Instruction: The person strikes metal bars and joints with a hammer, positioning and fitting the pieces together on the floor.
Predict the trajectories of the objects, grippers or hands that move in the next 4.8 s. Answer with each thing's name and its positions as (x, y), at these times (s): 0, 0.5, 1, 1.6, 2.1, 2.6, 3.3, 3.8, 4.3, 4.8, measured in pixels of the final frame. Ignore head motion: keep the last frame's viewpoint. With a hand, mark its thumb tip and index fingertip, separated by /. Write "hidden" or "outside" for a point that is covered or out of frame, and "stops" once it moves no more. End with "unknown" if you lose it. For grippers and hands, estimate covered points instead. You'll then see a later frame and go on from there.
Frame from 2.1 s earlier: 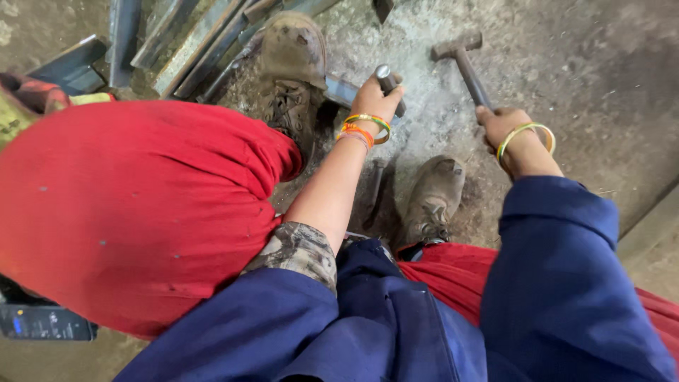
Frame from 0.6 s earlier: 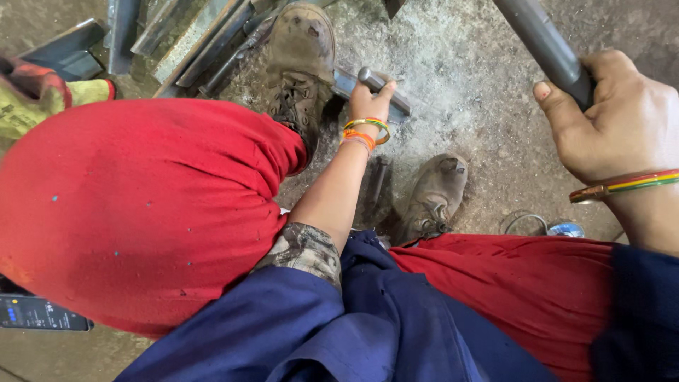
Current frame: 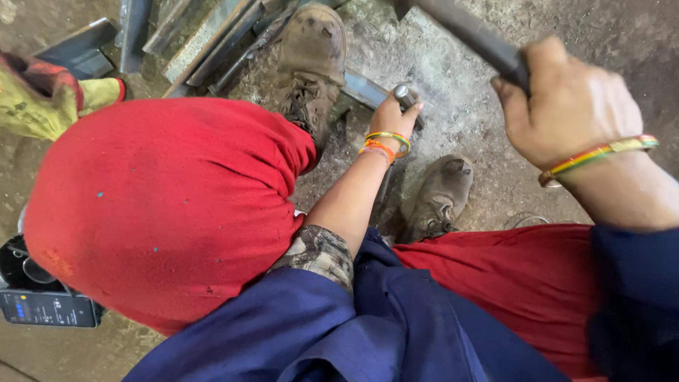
steel-handled hammer: (493, 50) (521, 63) (482, 84) (505, 61) (522, 67) (508, 71) (485, 85) (516, 88) (476, 103) (487, 85)
steel chisel: (408, 106) (395, 91) (404, 97) (399, 98) (398, 90) (401, 90) (407, 100) (400, 90) (405, 95) (406, 99)
left hand: (422, 104)/(412, 97) (407, 88)/(398, 83) (418, 94)/(404, 85) (412, 94)/(407, 87) (408, 86)/(401, 80) (411, 91)/(403, 84) (419, 98)/(409, 90) (413, 87)/(405, 82) (418, 93)/(405, 84) (418, 98)/(406, 88)
right hand: (504, 85)/(536, 74) (523, 93)/(556, 75) (492, 112)/(518, 95) (502, 96)/(533, 76) (518, 98)/(550, 83) (510, 103)/(539, 81) (497, 116)/(525, 105) (512, 115)/(546, 100) (489, 130)/(516, 123) (495, 116)/(523, 102)

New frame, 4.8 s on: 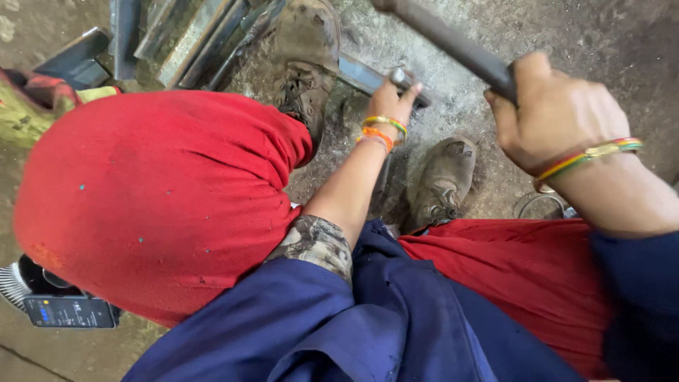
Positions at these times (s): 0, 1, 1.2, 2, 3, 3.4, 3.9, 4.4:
steel-handled hammer: (483, 66) (490, 74) (488, 70) (550, 57) (539, 67) (531, 70) (532, 59) (567, 55)
steel chisel: (408, 87) (404, 80) (406, 80) (400, 80) (406, 70) (417, 70) (416, 70) (413, 62)
left hand: (421, 85)/(408, 76) (417, 79)/(404, 69) (418, 78)/(404, 71) (410, 76)/(397, 68) (416, 69)/(404, 59) (427, 74)/(417, 60) (426, 71)/(410, 59) (422, 62)/(409, 51)
right hand: (494, 98)/(524, 81) (494, 104)/(528, 88) (495, 103)/(528, 88) (540, 88)/(582, 71) (533, 92)/(569, 77) (529, 97)/(560, 80) (533, 98)/(564, 88) (551, 77)/(588, 56)

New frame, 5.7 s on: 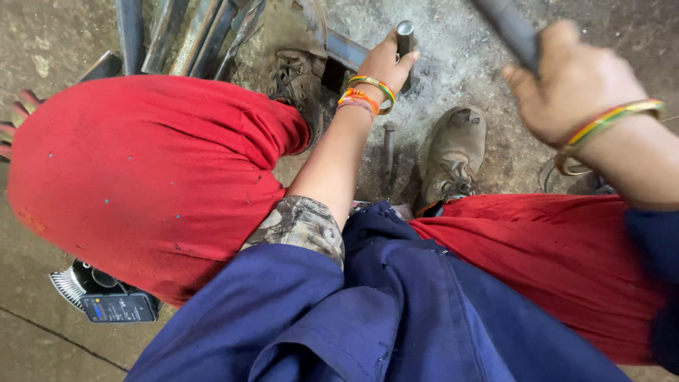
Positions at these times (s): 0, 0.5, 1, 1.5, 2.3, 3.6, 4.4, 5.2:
steel-handled hammer: (517, 37) (483, 49) (559, 11) (548, 24) (577, 36) hidden hidden hidden
steel chisel: (405, 51) (408, 51) (406, 44) (407, 46) (376, 31) (285, 67) (308, 79) (319, 72)
short blue-grey angle iron: (346, 51) (346, 51) (346, 51) (346, 51) hidden (302, 11) (306, 29) (304, 25)
left hand: (416, 54)/(406, 40) (416, 59)/(407, 43) (416, 46)/(406, 34) (419, 49)/(407, 31) (403, 18)/(397, 36) (292, 11)/(281, 28) (294, 32)/(296, 38) (297, 28)/(305, 38)
right hand: (511, 71)/(558, 55) (497, 82)/(539, 60) (535, 38)/(579, 24) (526, 49)/(570, 18) (569, 72)/(627, 52) unknown

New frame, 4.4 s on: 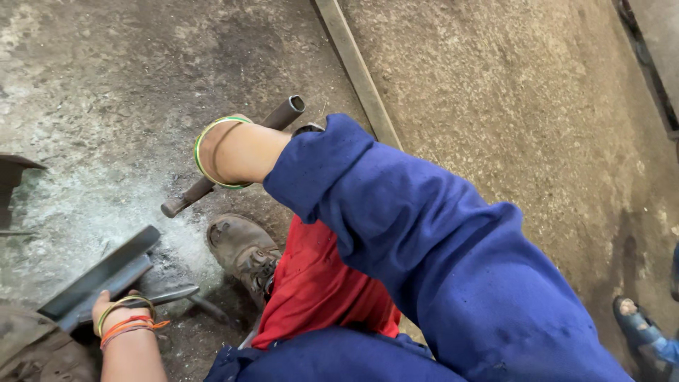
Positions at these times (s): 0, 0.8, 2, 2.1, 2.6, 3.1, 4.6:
steel-handled hammer: hidden hidden (180, 137) (223, 126) (285, 129) (285, 128) (264, 209)
steel chisel: (149, 300) (152, 287) (195, 217) (193, 218) (164, 201) (181, 196) (196, 207)
short blue-grey angle iron: (101, 281) (94, 282) (172, 252) stops
left hand: (99, 288)/(108, 289) (99, 284)/(114, 282) (205, 215)/(190, 214) (203, 216)/(191, 217) (166, 193)/(154, 194) (193, 188)/(179, 185) (218, 205)/(195, 194)

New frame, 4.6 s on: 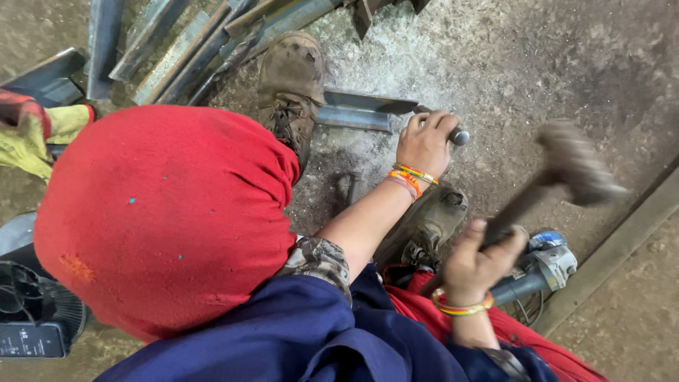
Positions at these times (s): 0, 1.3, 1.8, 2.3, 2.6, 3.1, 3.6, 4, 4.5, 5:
steel-handled hammer: (515, 210) (543, 209) (478, 190) (477, 182) (552, 207) (568, 193) (569, 193) (573, 197) (566, 193) (559, 192)
steel chisel: (438, 122) (446, 115) (452, 117) (446, 114) (454, 111) (460, 120) (457, 122) (446, 116) stops
left hand: (444, 141)/(457, 119) (456, 131)/(470, 116) (462, 124)/(473, 110) (465, 116)/(475, 104) (470, 115)/(478, 105) (478, 129)/(486, 119) (479, 131)/(482, 123) (469, 122)/(475, 112) (470, 126)/(477, 118) (466, 126)/(473, 119)
right hand: (478, 221)/(497, 224) (498, 214)/(507, 220) (469, 202)/(476, 213) (466, 191)/(474, 201) (525, 196)/(530, 207) (551, 184)/(549, 196) (556, 184)/(549, 199) (557, 191)/(554, 199) (545, 188)/(545, 197) (540, 184)/(540, 193)

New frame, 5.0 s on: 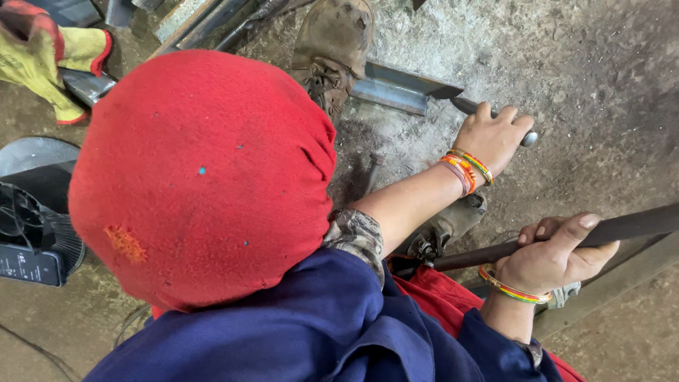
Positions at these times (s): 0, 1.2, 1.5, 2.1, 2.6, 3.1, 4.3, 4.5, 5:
steel-handled hammer: (610, 229) (535, 196) (573, 209) (580, 232) (585, 240) (625, 235) (600, 249) (501, 211) (613, 253)
steel chisel: (490, 121) (494, 120) (496, 121) (501, 115) (506, 111) (509, 114) (485, 131) (480, 132) (500, 136)
left hand: (513, 135)/(522, 130) (519, 135)/(530, 128) (516, 136)/(539, 125) (516, 130)/(541, 119) (519, 122)/(540, 109) (526, 129)/(547, 120) (486, 150)/(512, 131) (485, 150)/(511, 133) (509, 154)/(535, 144)
right hand: (595, 217)/(586, 225) (508, 196)/(505, 208) (554, 205)/(546, 216) (554, 223)/(544, 230) (571, 222)/(553, 232) (615, 223)/(594, 231) (559, 236)/(546, 240) (488, 211)/(484, 224) (591, 243)/(575, 250)

